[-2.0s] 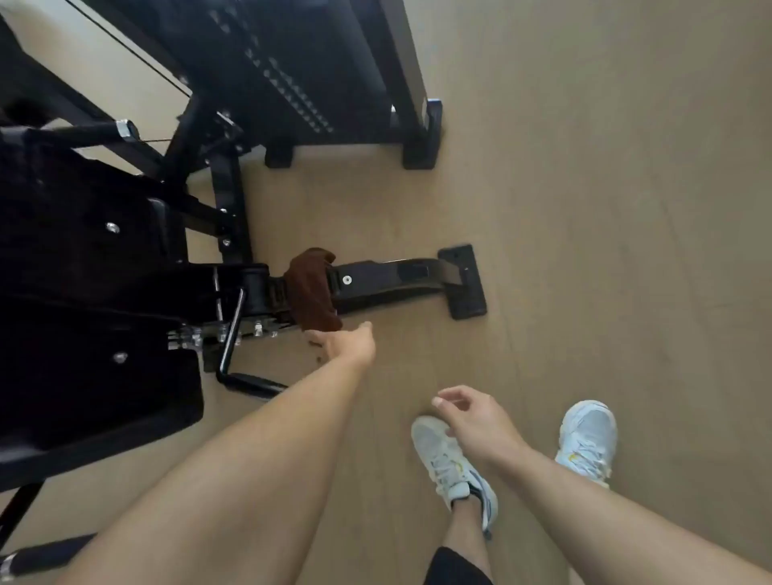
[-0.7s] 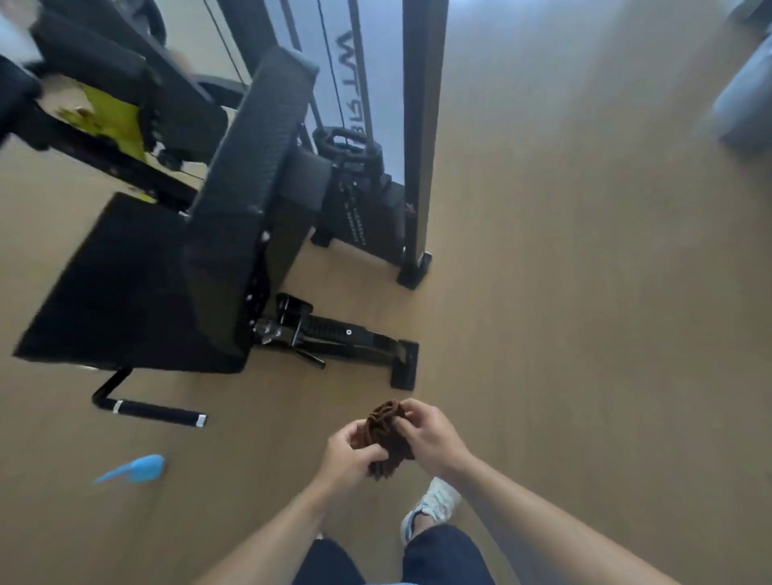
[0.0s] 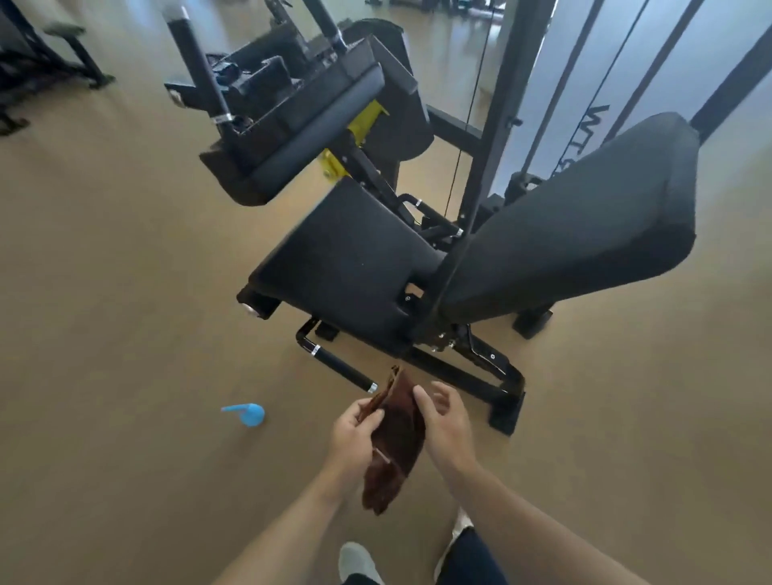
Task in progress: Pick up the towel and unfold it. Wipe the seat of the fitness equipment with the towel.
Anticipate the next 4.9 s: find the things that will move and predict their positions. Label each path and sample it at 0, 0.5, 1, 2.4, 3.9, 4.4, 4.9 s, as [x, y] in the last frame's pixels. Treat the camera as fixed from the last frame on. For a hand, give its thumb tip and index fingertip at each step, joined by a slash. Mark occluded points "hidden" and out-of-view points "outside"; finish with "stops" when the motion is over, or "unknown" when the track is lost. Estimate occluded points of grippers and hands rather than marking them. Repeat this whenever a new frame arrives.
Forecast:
brown towel: [393, 440] [362, 334] [328, 278] [384, 230] [334, 278] [338, 239] [334, 212]
left hand: [382, 415]/[389, 410] [348, 326]/[357, 319] [319, 276]/[319, 276] [368, 243]/[377, 233] [331, 316]/[330, 292] [339, 267]/[333, 244] [345, 242]/[337, 220]
right hand: [416, 387]/[422, 386] [381, 310]/[349, 335] [321, 273]/[315, 269] [409, 209]/[422, 200] [332, 292]/[329, 277] [337, 243]/[335, 228] [336, 215]/[331, 201]

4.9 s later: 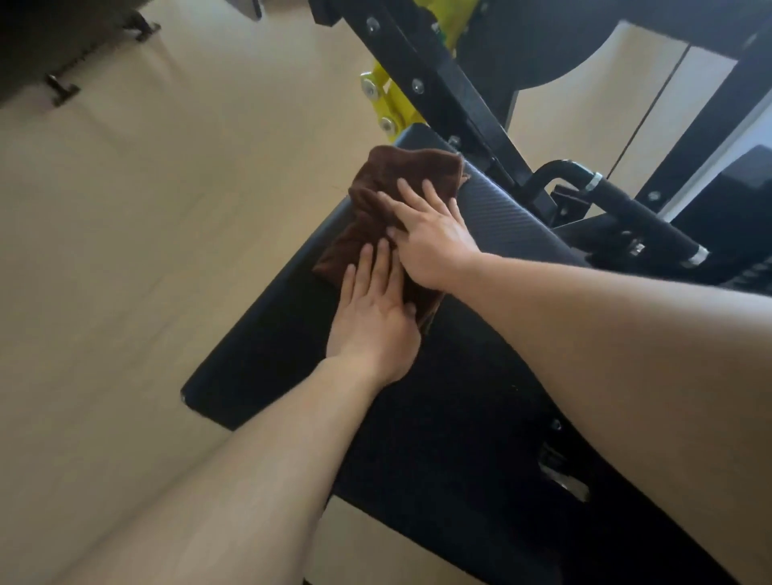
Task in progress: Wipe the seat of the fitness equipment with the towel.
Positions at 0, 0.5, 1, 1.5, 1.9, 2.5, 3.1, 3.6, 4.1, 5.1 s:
brown towel: [386, 217] [354, 390] [253, 366] [372, 216] [422, 143] [450, 152] [546, 269] [564, 273] [583, 233] [609, 328]
left hand: [409, 298]/[392, 238] [362, 505]/[363, 446] [240, 435]/[210, 381] [373, 287]/[336, 227] [412, 198]/[390, 148] [447, 218]/[436, 166] [509, 345]/[517, 290] [533, 352]/[542, 293] [571, 289]/[588, 236] [565, 398]/[578, 341]
right hand: [393, 224]/[382, 189] [357, 424]/[345, 383] [232, 348]/[223, 315] [355, 225]/[346, 199] [400, 150]/[398, 139] [445, 171]/[448, 148] [527, 302]/[542, 271] [543, 304]/[559, 268] [585, 249]/[592, 236] [584, 350]/[584, 314]

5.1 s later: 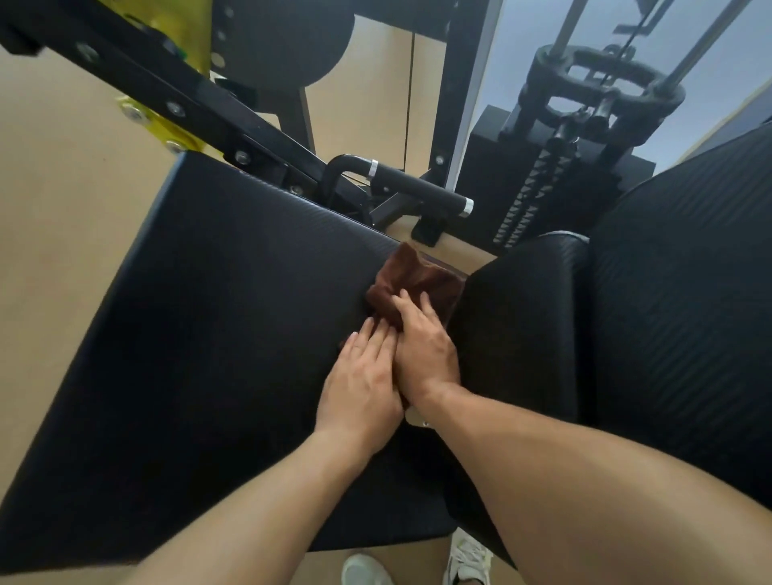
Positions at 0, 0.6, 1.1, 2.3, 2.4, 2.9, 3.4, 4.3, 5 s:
brown towel: [414, 293] [375, 300] [376, 282] [215, 455] [250, 456] [396, 468] [380, 384] [414, 505] [419, 507]
left hand: [399, 366]/[395, 314] [297, 319]/[284, 281] [300, 319]/[289, 284] outside/[181, 529] [274, 582]/[223, 522] outside/[308, 515] outside/[308, 516] outside/[316, 515] outside/[310, 516]
right hand: [404, 318]/[396, 287] [358, 305]/[372, 275] [362, 292]/[371, 263] [201, 526]/[186, 472] [243, 517]/[229, 467] [371, 507]/[376, 466] [352, 390]/[364, 353] [401, 542]/[408, 494] [404, 542]/[420, 495]

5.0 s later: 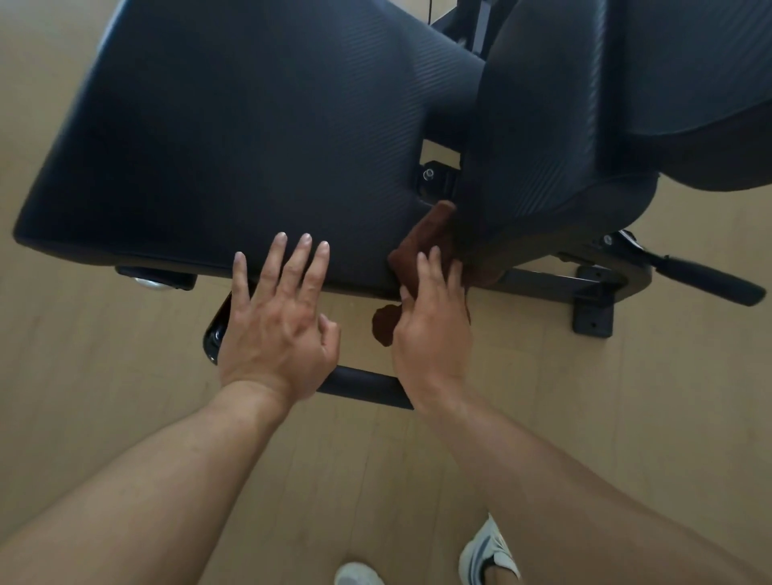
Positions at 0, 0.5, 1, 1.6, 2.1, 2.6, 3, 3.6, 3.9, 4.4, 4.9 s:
brown towel: [425, 259] [396, 241] [386, 255] [91, 206] [152, 180] [396, 214] [416, 225] [124, 216] [95, 226] [47, 179] [59, 125]
left hand: [319, 316]/[316, 243] [325, 319]/[321, 262] [320, 312]/[316, 254] [67, 290]/[30, 243] [107, 275]/[119, 224] [349, 260]/[365, 217] [383, 265]/[404, 234] [17, 281]/[57, 251] outside outside outside/[32, 145]
right hand: [409, 288]/[426, 252] [378, 323]/[382, 234] [363, 311]/[364, 251] [64, 246]/[46, 176] [134, 238]/[135, 169] [354, 255]/[382, 208] [387, 263]/[412, 227] [49, 270]/[85, 209] [10, 269]/[71, 192] [23, 232]/[24, 138] [74, 151]/[59, 79]

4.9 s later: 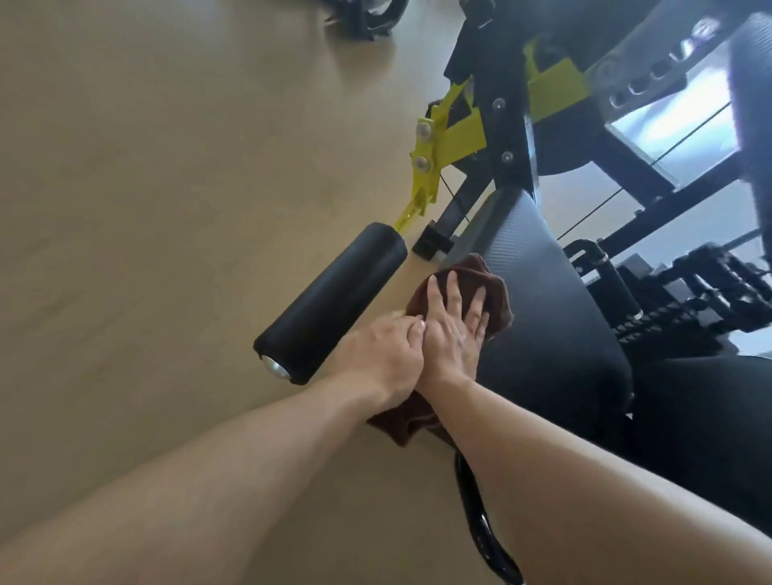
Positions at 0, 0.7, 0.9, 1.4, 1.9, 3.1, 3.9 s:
brown towel: [452, 320] [446, 317] [440, 319] [443, 317] [442, 311] [451, 324] [487, 252]
left hand: [421, 315]/[425, 321] [413, 311]/[399, 323] [389, 327]/[399, 325] [386, 319]/[391, 323] [406, 297]/[403, 320] [401, 334]/[409, 305] [470, 234]/[461, 232]
right hand: [415, 317]/[438, 272] [395, 339]/[438, 283] [404, 316]/[442, 268] [405, 313]/[443, 266] [405, 310]/[443, 272] [424, 296]/[478, 298] [472, 221]/[518, 217]

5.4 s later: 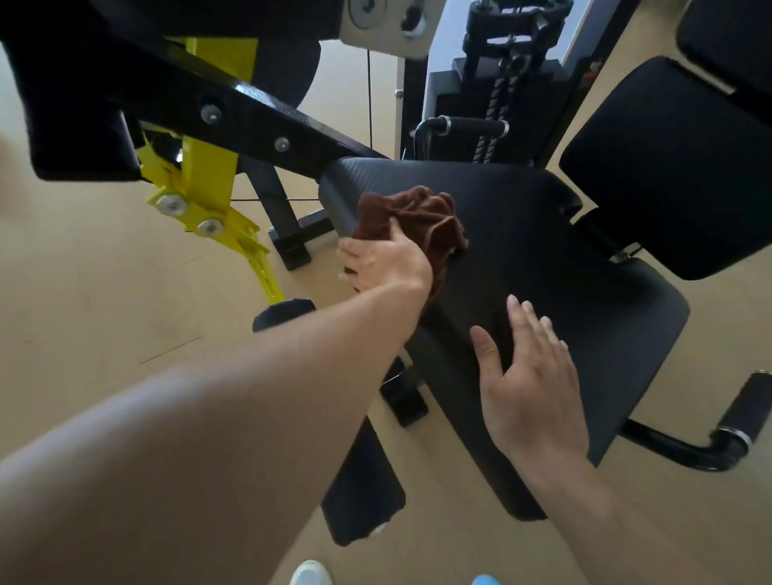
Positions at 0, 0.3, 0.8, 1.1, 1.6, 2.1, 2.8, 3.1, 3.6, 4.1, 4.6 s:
brown towel: [413, 235] [391, 198] [439, 259] [497, 384] [514, 376] [530, 369] [549, 324] [554, 328] [526, 459] outside hidden
left hand: [388, 217]/[336, 240] [372, 165]/[313, 167] [463, 268]/[477, 228] [582, 447]/[595, 374] [497, 445]/[438, 393] [574, 358]/[567, 284] [567, 335]/[550, 292] [579, 348]/[567, 305] [522, 574]/[497, 484] [413, 557]/[403, 517] unknown
right hand: [480, 329]/[513, 291] [476, 332]/[507, 295] [563, 307]/[591, 283] [579, 365]/[606, 345] [455, 395]/[443, 369] [628, 323]/[664, 313] [566, 316]/[578, 291] [572, 327]/[585, 305] [524, 488]/[513, 439] outside unknown

